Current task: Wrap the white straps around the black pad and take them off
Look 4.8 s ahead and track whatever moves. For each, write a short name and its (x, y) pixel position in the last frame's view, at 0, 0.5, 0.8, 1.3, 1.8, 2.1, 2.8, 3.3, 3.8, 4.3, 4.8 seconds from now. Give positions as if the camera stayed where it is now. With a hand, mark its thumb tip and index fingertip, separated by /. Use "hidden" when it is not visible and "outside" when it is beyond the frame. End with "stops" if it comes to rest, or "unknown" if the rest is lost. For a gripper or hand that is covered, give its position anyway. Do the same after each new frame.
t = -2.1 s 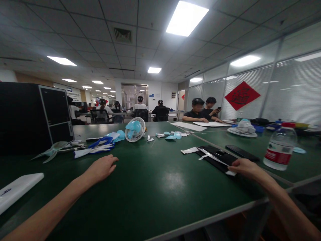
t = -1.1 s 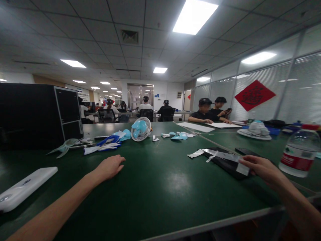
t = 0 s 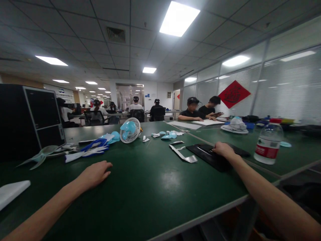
black pad: (210, 155) (209, 147) (177, 152) (133, 179) (130, 180) stops
white straps on a silver strip: (179, 153) (179, 153) (179, 153) (179, 153) (179, 153) (179, 153) (179, 153) (174, 152) (173, 145) (171, 138) hidden
left hand: (109, 173)/(112, 167) (108, 172)/(111, 166) (109, 171)/(111, 165) (118, 171)/(118, 162) (117, 175)/(117, 165) (117, 177)/(116, 165) (116, 177)/(114, 165) (115, 177)/(114, 165) (115, 177)/(115, 165) (116, 177)/(115, 165) (108, 144)/(113, 151)
right hand: (213, 150)/(215, 151) (213, 138)/(215, 140) (180, 139)/(179, 138) (135, 165)/(134, 163) (136, 167)/(134, 159) (147, 170)/(145, 159) (158, 156)/(159, 153) (180, 158)/(182, 156) unknown

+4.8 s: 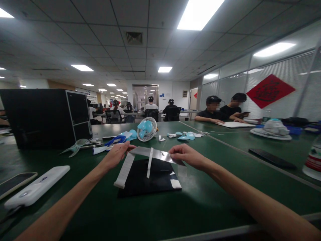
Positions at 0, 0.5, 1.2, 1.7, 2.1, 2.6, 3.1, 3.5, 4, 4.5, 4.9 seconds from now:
white straps on a silver strip: (151, 153) (150, 160) (147, 168) (147, 177) (146, 178) (145, 179) (144, 180) (145, 181) stops
left hand: (131, 142)/(134, 148) (138, 156)/(135, 162) (136, 164)/(133, 169) (136, 175)/(131, 179) (134, 176)/(131, 178) (134, 179)/(146, 178) stops
right hand: (171, 156)/(170, 159) (169, 159)/(167, 161) (172, 169)/(172, 170) (171, 174)/(170, 174) (170, 175)/(169, 174) (167, 175)/(165, 176) (152, 185)/(144, 182) (153, 195)/(144, 192) (155, 200)/(145, 196) (156, 202)/(145, 196) (156, 205)/(144, 194)

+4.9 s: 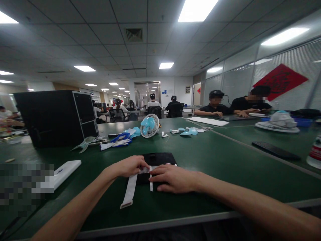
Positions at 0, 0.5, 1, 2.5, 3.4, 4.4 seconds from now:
black pad: (154, 168) (154, 168) (154, 168) (152, 168) (218, 151) (248, 161)
white straps on a silver strip: (150, 169) (151, 170) (151, 169) (150, 169) (210, 145) (237, 156)
left hand: (139, 171)/(150, 170) (135, 171)/(141, 170) (133, 168)/(134, 165) (127, 161)/(127, 159) stops
right hand: (160, 191)/(149, 182) (167, 169)/(163, 171) (173, 164)/(170, 164) (152, 158)/(150, 156) (219, 140)/(219, 141) (259, 153)/(271, 159)

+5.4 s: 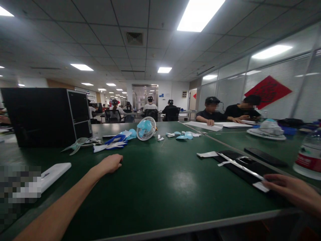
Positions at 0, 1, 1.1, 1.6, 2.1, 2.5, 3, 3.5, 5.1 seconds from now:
black pad: (244, 169) (244, 169) (244, 169) (244, 169) (243, 168) (243, 167) (228, 151) (171, 171) (153, 171)
white straps on a silver strip: hidden (215, 126) (203, 131) (198, 150) (197, 151) (197, 151) (197, 151) (197, 151) (199, 139)
left hand: (120, 166)/(122, 163) (120, 166)/(122, 164) (120, 166)/(122, 163) (120, 166)/(122, 163) (120, 166)/(122, 163) (120, 166)/(122, 164) (120, 166)/(122, 163) (121, 165)/(122, 163) (140, 167)/(138, 158)

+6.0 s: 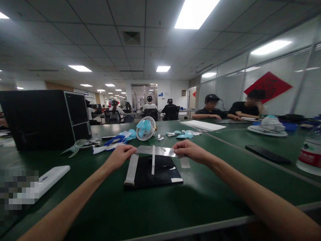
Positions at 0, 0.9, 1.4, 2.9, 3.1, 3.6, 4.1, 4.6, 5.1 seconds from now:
white straps on a silver strip: (154, 151) (150, 174) stops
left hand: (138, 149)/(138, 155) (137, 177)/(132, 179) (137, 177)/(142, 173) (138, 177)/(152, 177) (139, 177)/(150, 177) (139, 178)/(144, 178) (136, 178)/(138, 178) (136, 175)/(137, 176) (118, 162)/(117, 162)
right hand: (174, 152)/(173, 154) (172, 170)/(171, 170) (172, 172)/(171, 170) (155, 189)/(148, 183) (157, 185)/(150, 181) (168, 176)/(166, 179) (177, 175)/(174, 177) (174, 168)/(174, 169) (157, 162)/(152, 157)

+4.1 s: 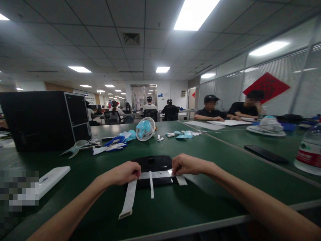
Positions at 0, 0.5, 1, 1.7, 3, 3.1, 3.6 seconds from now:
black pad: (153, 171) (153, 171) (152, 173) (180, 161) (248, 170) stops
white straps on a silver strip: (150, 175) (151, 174) (150, 175) (176, 158) (232, 163) (232, 163) (232, 158)
left hand: (136, 178)/(138, 179) (137, 175)/(137, 176) (118, 162)/(117, 162) (117, 166)/(116, 165) stops
right hand: (177, 175)/(173, 176) (174, 168)/(173, 169) (157, 162)/(152, 157) (180, 148)/(180, 148) (266, 176)/(274, 180) (267, 177)/(270, 176) (264, 168)/(261, 166)

